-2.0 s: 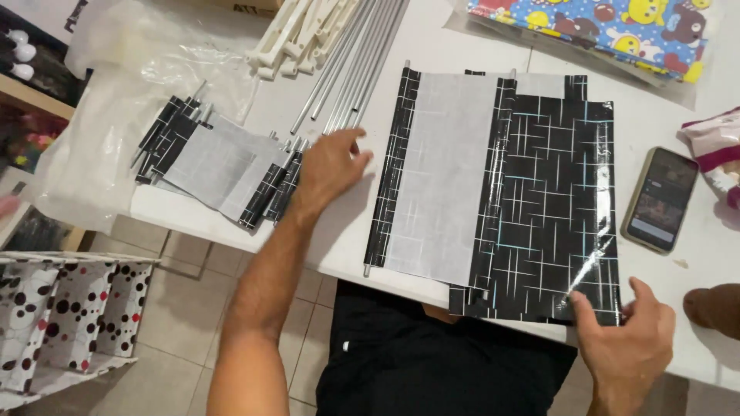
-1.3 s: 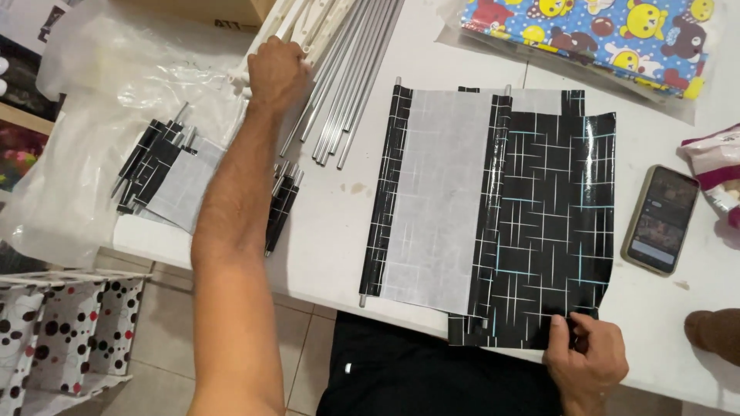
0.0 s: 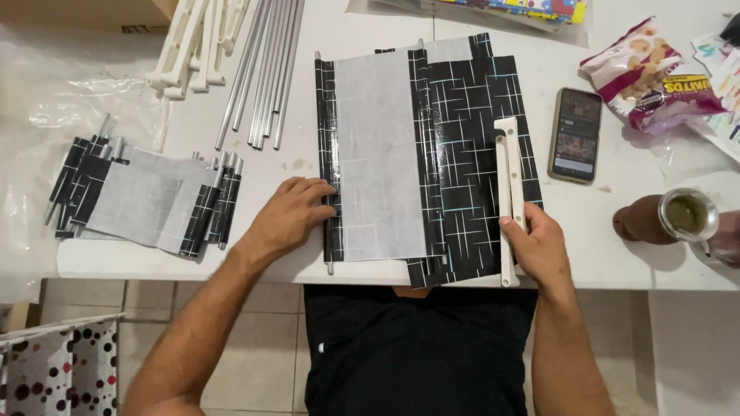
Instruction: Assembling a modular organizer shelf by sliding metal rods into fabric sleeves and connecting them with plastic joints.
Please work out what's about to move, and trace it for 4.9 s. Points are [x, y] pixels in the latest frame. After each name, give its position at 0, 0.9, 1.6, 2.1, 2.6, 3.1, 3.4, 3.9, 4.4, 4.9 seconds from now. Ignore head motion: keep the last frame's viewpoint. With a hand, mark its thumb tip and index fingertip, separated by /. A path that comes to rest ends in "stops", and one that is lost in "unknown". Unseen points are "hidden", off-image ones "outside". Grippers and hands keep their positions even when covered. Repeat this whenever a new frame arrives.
black patterned fabric shelf panel with metal rods: [379, 156] [412, 172] [343, 185] [323, 185] [323, 187] [318, 181] [315, 180] [317, 177] [319, 182] [322, 188]
white plastic connector bar: [509, 196] [522, 251] [498, 166] [470, 170] [467, 184] [463, 191] [466, 194] [464, 195] [446, 175] [457, 184]
white plastic connector bar: [504, 208] hidden [501, 176] stops
left hand: [325, 213]/[335, 213] [526, 83]/[517, 55] [418, 125]/[422, 121] [431, 120]/[429, 111] [431, 121]/[429, 120] [435, 119]/[428, 128] [435, 118]/[430, 132] [433, 113]/[433, 131] [427, 132]/[431, 98] [444, 245]/[436, 241]
right hand: [502, 220]/[505, 216] [507, 219]/[513, 227] [496, 172]/[501, 134] [476, 157]/[455, 142] [473, 149]/[473, 111] [462, 154]/[470, 107] [464, 155]/[472, 110] [462, 156]/[471, 113] [431, 236]/[461, 178] [458, 226]/[467, 191]

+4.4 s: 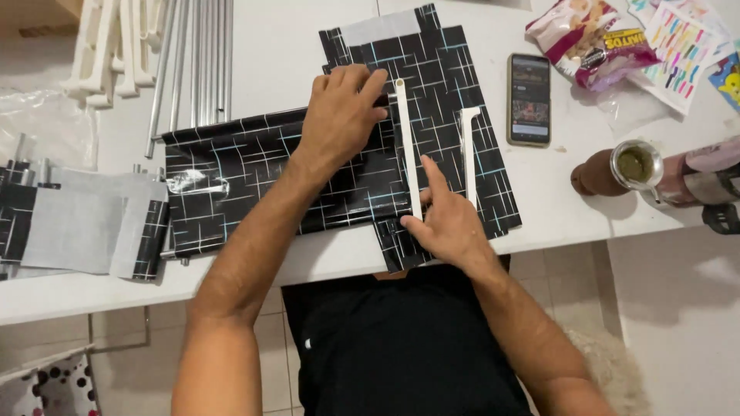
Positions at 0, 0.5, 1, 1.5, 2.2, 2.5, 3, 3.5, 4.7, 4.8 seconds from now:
black patterned fabric shelf panel with metal rods: [280, 179] [284, 185] [296, 188] [298, 184] [308, 173] [310, 173] [339, 156] [316, 72] [403, 119] [383, 154]
white plastic connector bar: [409, 156] [421, 164] [432, 169] [435, 163] [441, 153] [443, 153] [479, 148] [405, 152] [272, 219] [249, 213]
left hand: [384, 113]/[383, 78] [416, 226]/[408, 224] [425, 227]/[428, 225] [437, 226]/[431, 223] [432, 220]/[429, 227] [434, 219]/[431, 228] [368, 222]/[376, 214] [340, 182]/[337, 180] [281, 103]/[287, 91] [291, 114]/[301, 108]
right hand: [402, 220]/[425, 157] [428, 206]/[432, 169] [439, 208]/[441, 163] [443, 208]/[446, 160] [440, 208]/[449, 159] [441, 207]/[449, 160] [465, 214]/[483, 157] [484, 162]/[521, 123] [400, 209]/[398, 192] [376, 238]/[373, 221]

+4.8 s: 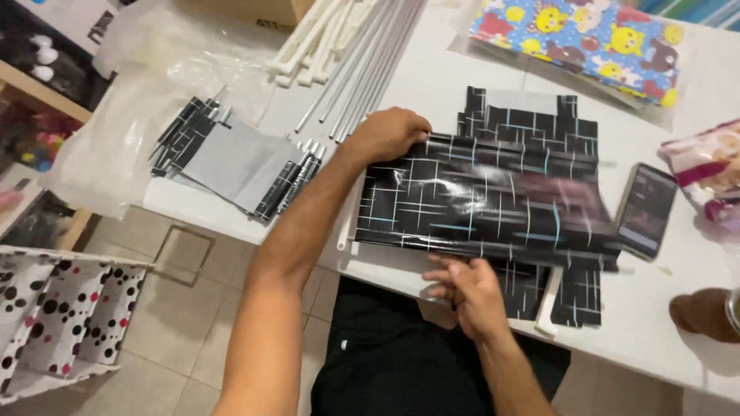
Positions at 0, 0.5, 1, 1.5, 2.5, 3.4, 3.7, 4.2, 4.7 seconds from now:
black patterned fabric shelf panel with metal rods: [486, 199] [465, 195] [465, 195] [465, 195] [465, 195] [442, 197] [439, 198] [434, 194] [420, 198]
white plastic connector bar: [350, 202] [358, 166] [358, 166] [358, 166] [358, 166] [356, 148] [375, 149] [395, 145] [401, 138]
white plastic connector bar: [550, 298] [550, 298] [550, 298] [550, 298] [550, 298] [550, 298] [550, 298] [598, 223] hidden
white plastic connector bar: hidden hidden hidden hidden [537, 251] [619, 299] [611, 294] [591, 276] [599, 259]
white plastic connector bar: hidden hidden hidden hidden [566, 249] [635, 292] [632, 286] [614, 276] [630, 264]
left hand: [425, 136]/[434, 135] [337, 67]/[333, 52] [329, 62]/[334, 58] [332, 69]/[333, 64] [455, 289]/[444, 283] [339, 180]/[335, 161] [434, 219]/[439, 194] [453, 241]/[463, 209] [523, 184]/[529, 173]
right hand: [452, 267]/[451, 253] [480, 313]/[470, 294] [470, 303]/[465, 288] [475, 304]/[469, 289] [539, 310]/[537, 255] [575, 306]/[602, 297] [580, 297]/[591, 285] [573, 304]/[596, 303] [580, 253]/[596, 240]

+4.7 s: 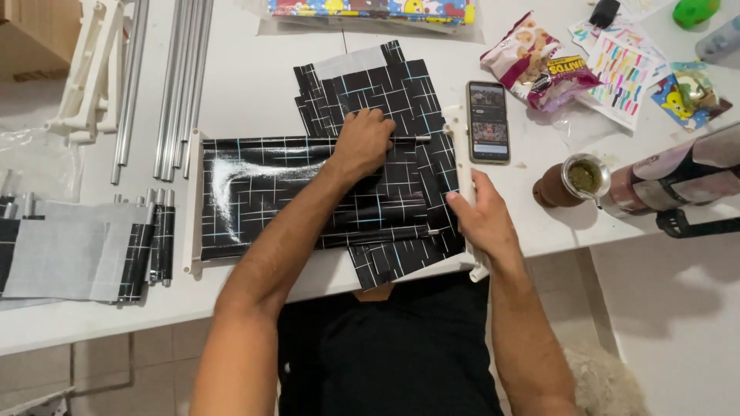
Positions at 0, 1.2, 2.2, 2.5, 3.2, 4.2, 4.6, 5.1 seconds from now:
black patterned fabric shelf panel with metal rods: [310, 194] [304, 188] [289, 178] [291, 176] [305, 180] [302, 189] [304, 184] [328, 178]
white plastic connector bar: [194, 202] [194, 202] [194, 202] [194, 202] [180, 186] [185, 208] [184, 195] [201, 188]
white plastic connector bar: [466, 191] [449, 180] [427, 184] [421, 176] [435, 160] [436, 154] [439, 152] [458, 165]
white plastic connector bar: [471, 199] [475, 192] [381, 184] stops
left hand: [389, 145]/[390, 132] [402, 111]/[397, 108] [392, 116]/[384, 125] [412, 232]/[405, 213] [425, 211]/[424, 215] [437, 210]/[440, 208] [441, 213]/[439, 219] [292, 194]/[273, 171]
right hand: [448, 194]/[459, 173] [457, 144]/[459, 103] [416, 195]/[453, 121] [428, 208]/[442, 199] [446, 193]/[456, 184] [453, 185]/[471, 183] [452, 189]/[473, 192] [464, 203]/[480, 170]

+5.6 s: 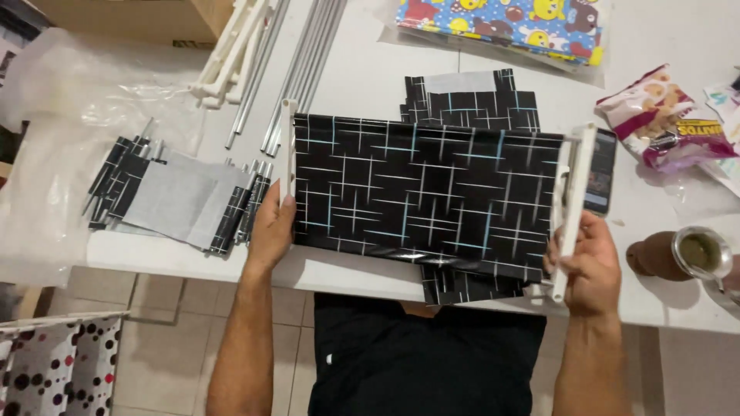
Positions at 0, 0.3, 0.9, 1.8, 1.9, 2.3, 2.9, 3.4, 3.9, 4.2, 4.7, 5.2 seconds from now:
black patterned fabric shelf panel with metal rods: [424, 194] [438, 191] [430, 192] [405, 236] [403, 253] [384, 257] [399, 252] [400, 229] [414, 229] [428, 167] [384, 48] [469, 40]
white plastic connector bar: [286, 173] [286, 167] [277, 174] [229, 216] [220, 239] [203, 246] [226, 242] [240, 229] [237, 220] [202, 81] hidden hidden
white plastic connector bar: [575, 214] [603, 200] [608, 201] [601, 243] [604, 256] [585, 250] [594, 249] [573, 225] [600, 231] [615, 229] [447, 202] [440, 179]
left hand: [291, 195]/[292, 171] [278, 185]/[293, 175] [281, 191]/[302, 191] [142, 231]/[197, 152] [130, 249]/[194, 186] [91, 247]/[180, 255] [126, 259]/[214, 258] [237, 239]/[276, 237] [230, 226]/[275, 226] [229, 187]/[207, 160] [362, 157]/[361, 142] [393, 153]/[385, 156]
right hand: [562, 261]/[567, 219] [612, 216]/[599, 184] [604, 221]/[596, 188] [649, 210]/[652, 206] [614, 246]/[638, 238] [643, 206]/[642, 238] [673, 245]/[652, 239] [555, 222]/[548, 223] [578, 222]/[582, 237] [619, 207]/[614, 207] [468, 218]/[469, 208] [512, 149]/[515, 160]

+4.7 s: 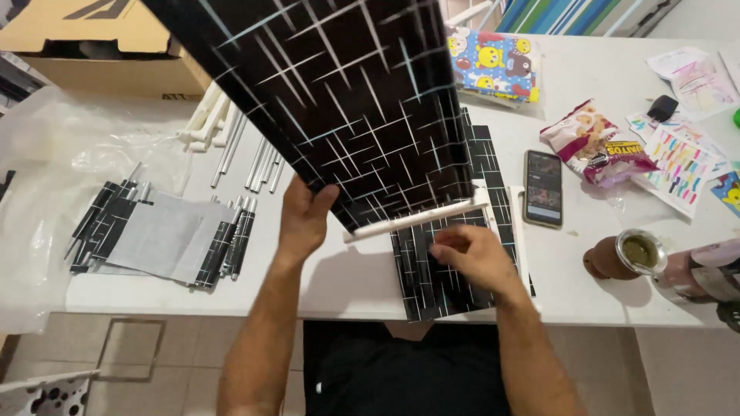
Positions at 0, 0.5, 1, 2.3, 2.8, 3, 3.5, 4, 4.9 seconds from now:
black patterned fabric shelf panel with metal rods: [353, 92] [424, 86] [426, 95] [428, 92] [432, 88] [437, 89] [331, 97] [181, 46] [391, 70]
white plastic connector bar: [416, 218] [411, 202] [410, 206] [411, 207] [411, 208] [413, 208] [372, 227] [231, 67] [393, 155]
left hand: [339, 183]/[338, 170] [367, 181]/[361, 185] [370, 182]/[363, 190] [369, 192]/[361, 200] [367, 194]/[362, 200] [361, 192]/[360, 194] [290, 202]/[293, 204] [165, 98]/[147, 84] [334, 128]/[337, 110]
right hand: [439, 236]/[439, 228] [470, 172]/[474, 182] [469, 175]/[471, 187] [455, 195]/[462, 203] [453, 197]/[461, 206] [457, 196]/[464, 204] [479, 258]/[499, 238] [440, 279]/[448, 250] [437, 284]/[442, 268]

